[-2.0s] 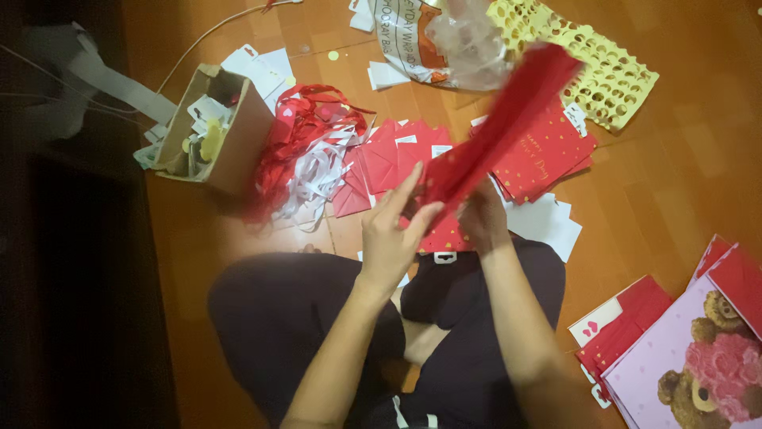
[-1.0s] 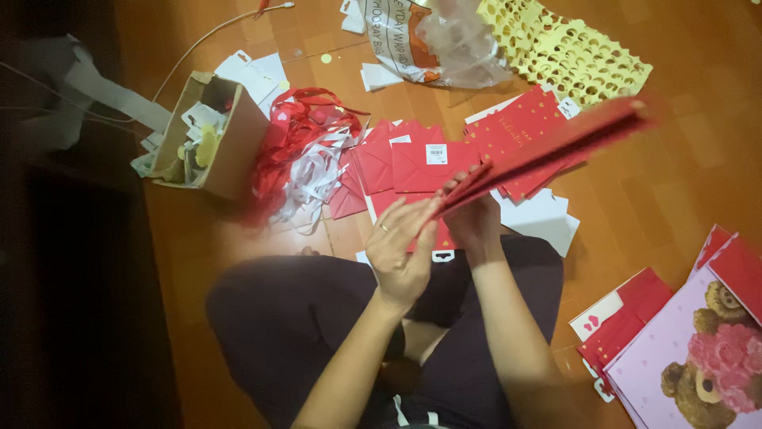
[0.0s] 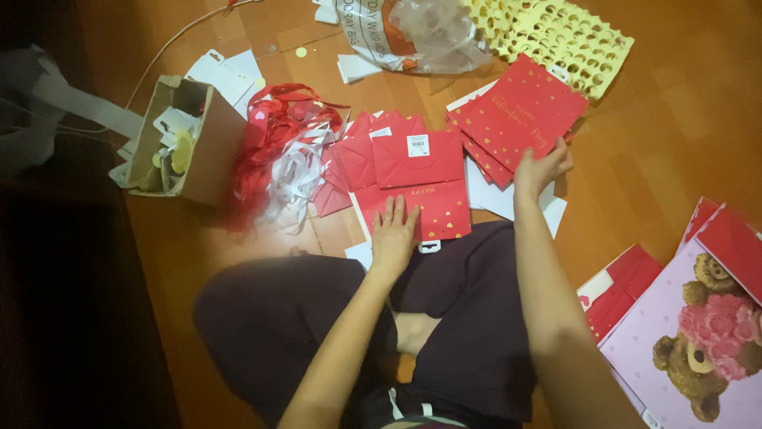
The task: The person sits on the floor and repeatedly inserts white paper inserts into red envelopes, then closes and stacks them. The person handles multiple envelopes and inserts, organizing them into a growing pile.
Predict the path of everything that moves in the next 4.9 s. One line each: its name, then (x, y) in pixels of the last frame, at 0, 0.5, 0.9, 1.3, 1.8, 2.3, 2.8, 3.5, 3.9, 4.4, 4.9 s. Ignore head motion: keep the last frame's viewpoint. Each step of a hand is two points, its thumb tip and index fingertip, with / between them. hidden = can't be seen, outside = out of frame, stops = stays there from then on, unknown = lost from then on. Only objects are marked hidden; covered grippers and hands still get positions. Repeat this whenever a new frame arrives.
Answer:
red Valentine's gift bag: (420, 187) (410, 194) (407, 187) (394, 179) (377, 150) (404, 160) (368, 159) (412, 177) (415, 175) (407, 185) (369, 193)
white paper insert: hidden hidden hidden hidden hidden hidden hidden (519, 203) (511, 202) (574, 175) (488, 170)
left hand: (416, 243)/(416, 205) (398, 235)/(396, 211) (396, 226)/(397, 208) (396, 220)/(394, 217) (381, 203)/(387, 181) (407, 224)/(418, 202) (387, 212)/(403, 185) (374, 192)/(375, 158) (362, 196)/(367, 156) (372, 200)/(371, 160) (368, 199)/(364, 161)
right hand: (533, 139)/(568, 123) (443, 167)/(447, 155) (446, 164)/(448, 150) (447, 166)/(444, 153) (415, 217)/(408, 208) (413, 215)/(416, 207) (409, 196)/(416, 192) (533, 163)/(536, 159) (518, 226)/(544, 188) (606, 190)/(617, 191) (445, 173)/(447, 167)

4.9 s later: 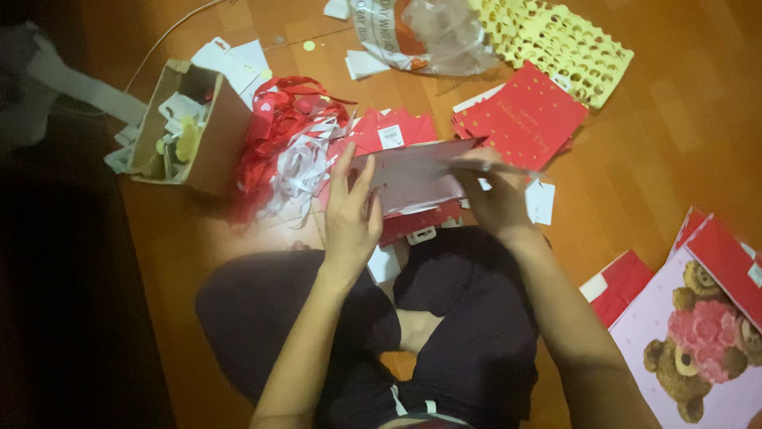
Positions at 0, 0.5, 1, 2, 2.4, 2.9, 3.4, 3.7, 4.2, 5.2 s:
red Valentine's gift bag: (411, 181) (431, 196) (434, 196) (414, 188) (426, 173) (421, 170) (418, 177) (418, 174) (422, 177) (409, 184)
white paper insert: (498, 170) (422, 210) (420, 214) hidden hidden hidden hidden hidden hidden hidden
left hand: (375, 196)/(373, 156) (381, 233)/(370, 176) (384, 234)/(376, 182) (377, 205)/(349, 156) (391, 191)/(360, 150) (392, 188)/(354, 151) (388, 182)/(361, 148) (397, 187)/(366, 151) (398, 193)/(367, 154) (355, 174)/(362, 157)
right hand: (454, 172)/(455, 166) (455, 177)/(454, 175) (410, 175)/(411, 170) (401, 202)/(393, 183) (509, 186)/(519, 141) (506, 185)/(485, 143) (490, 155)/(469, 135) (468, 136)/(452, 127) (460, 136)/(457, 125) (443, 157)/(433, 148)

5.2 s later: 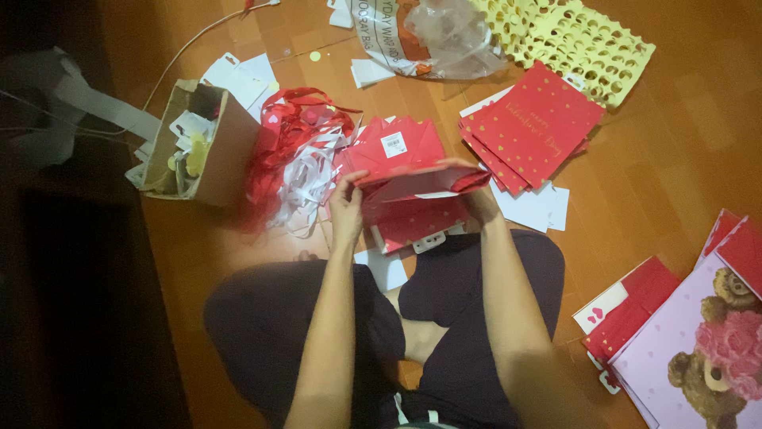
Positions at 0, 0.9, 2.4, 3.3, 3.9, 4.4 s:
red Valentine's gift bag: (417, 191) (417, 174) (397, 167) (389, 157) (392, 156) (552, 102)
red Valentine's gift bag: (410, 219) (410, 219) (410, 219) (410, 219) (410, 219) (390, 200)
left hand: (362, 182)/(369, 165) (352, 164)/(350, 152) (365, 177)/(352, 173) (348, 172)/(341, 171) (349, 174)/(342, 174) (363, 188)/(331, 167)
right hand: (451, 162)/(441, 153) (460, 151)/(448, 153) (420, 168)/(449, 141) (422, 174)/(425, 173) (431, 167)/(433, 161) (567, 130)/(577, 115)

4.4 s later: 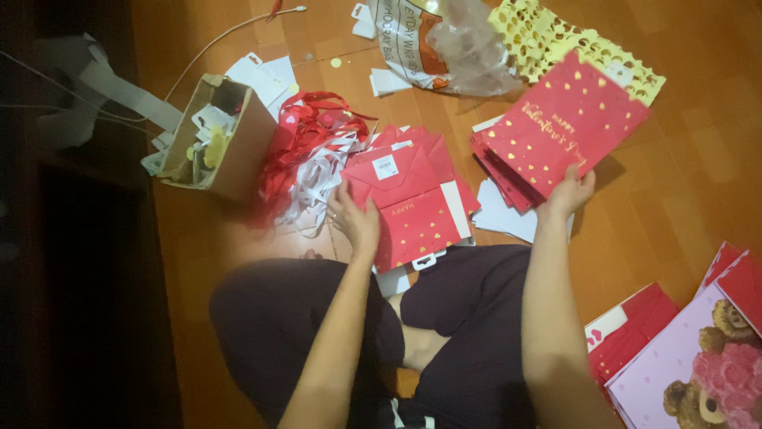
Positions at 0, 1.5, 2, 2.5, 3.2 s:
red Valentine's gift bag: (564, 124) (550, 145) stops
red Valentine's gift bag: (402, 205) (406, 175) (399, 181) (432, 190) (416, 197)
left hand: (371, 194)/(343, 171) (416, 223)/(424, 204) (419, 233)/(429, 217) (444, 251)/(461, 236) (426, 213)/(432, 200)
right hand: (576, 153)/(586, 140) (421, 225)/(421, 212) (393, 203)/(394, 191) (420, 218)/(421, 208) (558, 181)/(552, 175)

